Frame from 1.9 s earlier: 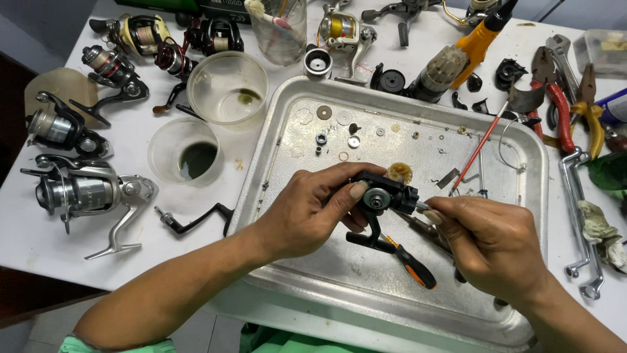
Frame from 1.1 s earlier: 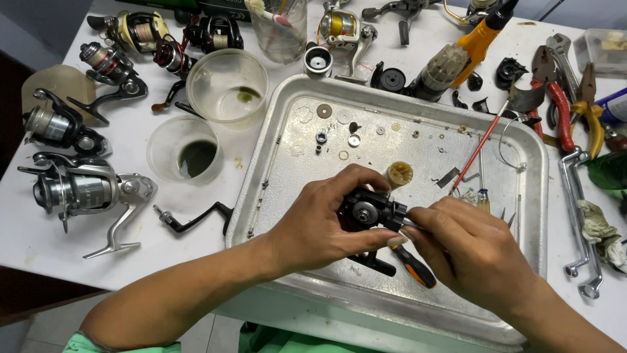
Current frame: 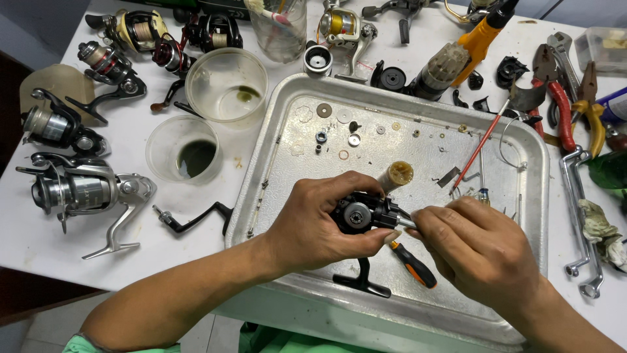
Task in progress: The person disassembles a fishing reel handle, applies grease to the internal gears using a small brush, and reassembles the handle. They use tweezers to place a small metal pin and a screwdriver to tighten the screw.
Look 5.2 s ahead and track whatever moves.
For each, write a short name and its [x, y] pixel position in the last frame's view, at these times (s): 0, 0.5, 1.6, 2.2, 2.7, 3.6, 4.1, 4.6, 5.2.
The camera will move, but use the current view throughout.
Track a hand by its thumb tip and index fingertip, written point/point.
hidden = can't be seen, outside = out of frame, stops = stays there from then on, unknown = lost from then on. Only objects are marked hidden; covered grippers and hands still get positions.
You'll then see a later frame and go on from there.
left hand: [391, 234]/[382, 199] [391, 235]/[384, 194] [395, 243]/[383, 188] [387, 236]/[387, 194] [393, 238]/[394, 208] [391, 237]/[387, 204] [392, 237]/[386, 202] [391, 237]/[388, 203] [389, 241]/[395, 194]
right hand: [417, 228]/[418, 218] [418, 237]/[411, 234] [417, 229]/[412, 227] [430, 226]/[416, 222] [416, 230]/[405, 232] [422, 223]/[418, 222] [427, 221]/[422, 227] [422, 225]/[418, 223] [432, 213]/[425, 213]

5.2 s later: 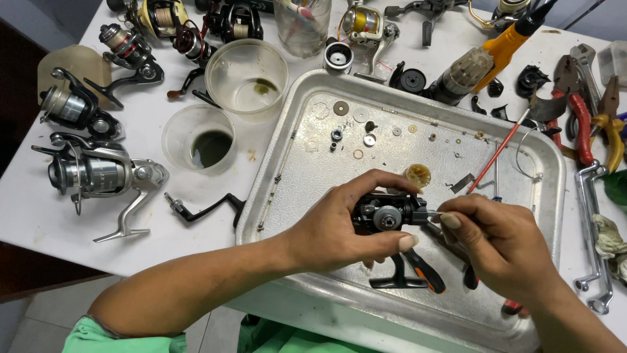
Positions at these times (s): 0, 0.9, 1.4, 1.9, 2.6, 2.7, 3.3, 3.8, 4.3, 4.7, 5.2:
black fishing reel body: [390, 218] [416, 233] [419, 235] [423, 238] [430, 244] [430, 244] [423, 239] [423, 241] [405, 253] [405, 253] [395, 255]
left hand: [412, 242]/[418, 195] [393, 249]/[426, 203] [395, 252]/[426, 205] [393, 252]/[429, 204] [398, 266]/[428, 214] [399, 264]/[429, 212] [401, 244]/[429, 209] [407, 241]/[430, 212] [414, 215]/[427, 249] [415, 217]/[422, 249] [404, 219]/[418, 231]
right hand: [450, 217]/[442, 217] [470, 200]/[462, 217] [473, 201]/[464, 213] [477, 196]/[463, 209] [470, 196]/[456, 212] [471, 196]/[457, 213] [478, 201]/[468, 211] [473, 199]/[460, 211] [452, 210]/[447, 223] [463, 198]/[455, 211] [450, 203]/[430, 206]

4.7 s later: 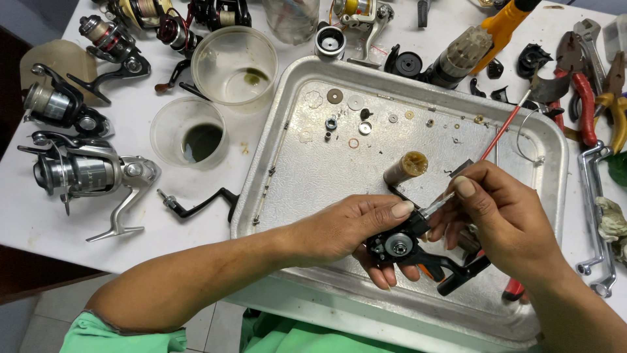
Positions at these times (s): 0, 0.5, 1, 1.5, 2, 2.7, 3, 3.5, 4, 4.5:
black fishing reel body: [401, 243] [391, 245] [372, 203] [349, 149] [344, 144] [348, 145] [346, 144] [347, 143] [353, 143] [354, 142]
crumpled white rag: [479, 228] [479, 228] [479, 228] [470, 215] [528, 188] [497, 180] [519, 208] [510, 202] [500, 195] [469, 189]
metal tweezers: hidden hidden hidden hidden [493, 179] [475, 171] [485, 176] [482, 175] [525, 155] [499, 171]
left hand: [410, 206]/[418, 239] [399, 209]/[415, 220] [369, 163]/[403, 170] [331, 115]/[363, 109] [322, 106]/[355, 104] [326, 112]/[358, 104] [323, 110]/[355, 102] [325, 115]/[354, 102] [331, 122]/[356, 96] [329, 124]/[351, 94]
right hand: [460, 185]/[453, 198] [447, 190]/[427, 194] [497, 166]/[498, 156] [478, 224]/[489, 216] [538, 172]/[538, 156] [474, 188]/[499, 177] [510, 181]/[519, 181] [483, 191]/[506, 174] [526, 169]/[530, 156] [496, 193]/[487, 150]

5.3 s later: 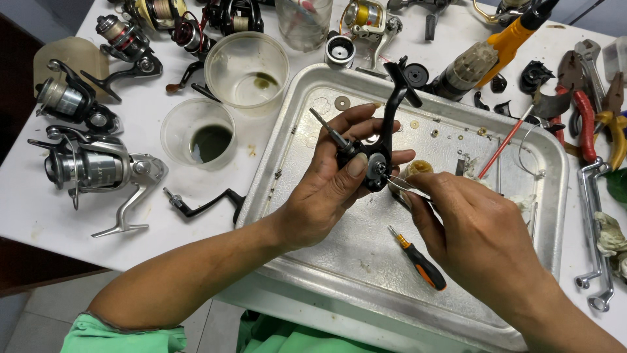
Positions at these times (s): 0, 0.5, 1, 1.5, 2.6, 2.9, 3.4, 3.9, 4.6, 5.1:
black fishing reel body: [373, 163] [373, 163] [369, 158] [375, 172] [383, 189] [378, 175] [371, 167] [369, 164] stops
metal tweezers: [411, 188] [409, 187] [414, 183] [407, 186] [411, 198] [405, 209] [411, 204] [401, 200] [393, 194] [394, 195]
left hand: [360, 160]/[372, 110] [364, 165]/[374, 114] [352, 147]/[365, 106] [359, 144]/[380, 121] [372, 161]/[394, 137] [361, 151]/[378, 120] [354, 154]/[365, 109] [354, 158]/[358, 106] [356, 161]/[356, 108] [361, 168]/[359, 111]
right hand: [412, 197]/[411, 183] [414, 196]/[410, 185] [419, 195]/[418, 179] [419, 192]/[420, 176] [414, 214]/[417, 183] [406, 226]/[405, 198] [415, 218]/[415, 194] [396, 208]/[400, 195] [396, 204]/[401, 199] [403, 202]/[417, 204]

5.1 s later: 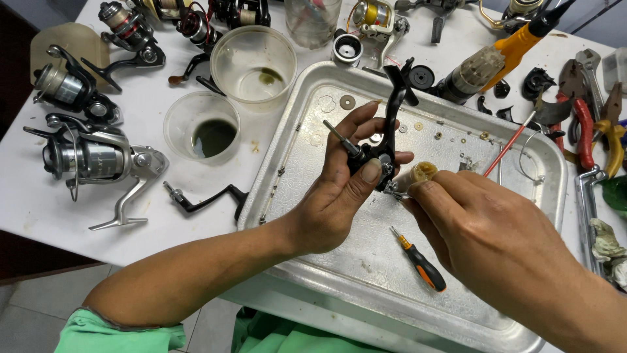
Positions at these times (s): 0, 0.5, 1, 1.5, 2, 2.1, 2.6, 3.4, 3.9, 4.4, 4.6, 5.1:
black fishing reel body: [379, 163] [380, 163] [380, 163] [376, 157] [375, 156] [375, 156] [375, 157] [390, 176] [386, 174] stops
metal tweezers: [402, 195] [397, 191] [401, 189] [394, 183] [392, 180] [391, 179] [407, 181] [424, 213] [410, 202] [404, 200] [401, 197] [396, 194]
left hand: [374, 167]/[373, 110] [372, 168]/[374, 108] [364, 153]/[370, 104] [353, 135]/[365, 103] [351, 136]/[364, 103] [351, 135]/[362, 104] [354, 137]/[364, 106] [378, 165]/[387, 111] [380, 170]/[382, 112] [378, 170]/[378, 112] [377, 167]/[372, 106] [375, 161]/[366, 103]
right hand: [412, 203]/[426, 205] [401, 195]/[414, 191] [406, 197]/[410, 181] [400, 191]/[401, 185] [400, 188]/[401, 180] [398, 188]/[399, 180] [414, 191]/[410, 176] [430, 222]/[439, 216] [411, 214]/[418, 195] [405, 209]/[421, 205] [400, 209]/[420, 208] [394, 205]/[414, 204]

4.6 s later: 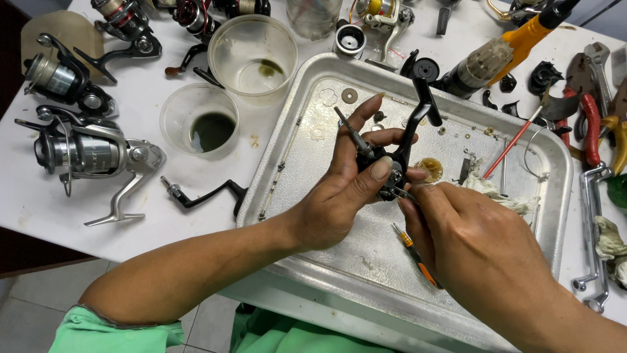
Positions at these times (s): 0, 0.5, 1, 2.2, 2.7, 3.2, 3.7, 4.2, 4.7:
black fishing reel body: [389, 170] [387, 168] [388, 169] [396, 194] [402, 226] [395, 227] [406, 195] [407, 210] [404, 230]
metal tweezers: [407, 195] [402, 192] [402, 195] [525, 194] [524, 216] [524, 216] [524, 216] hidden hidden
left hand: [383, 164]/[378, 100] [381, 158]/[371, 97] [377, 151]/[372, 97] [395, 217]/[410, 121] [392, 241]/[432, 152] [383, 239]/[422, 178] [392, 222]/[413, 147] [403, 231]/[430, 155] [381, 235]/[432, 177]
right hand: [405, 208]/[425, 206] [399, 203]/[419, 202] [400, 206]/[412, 185] [517, 201]/[534, 206] [531, 179]/[549, 178] [443, 199]/[433, 201] [442, 204]/[452, 189] [499, 196]/[510, 177] [456, 221]/[446, 236]

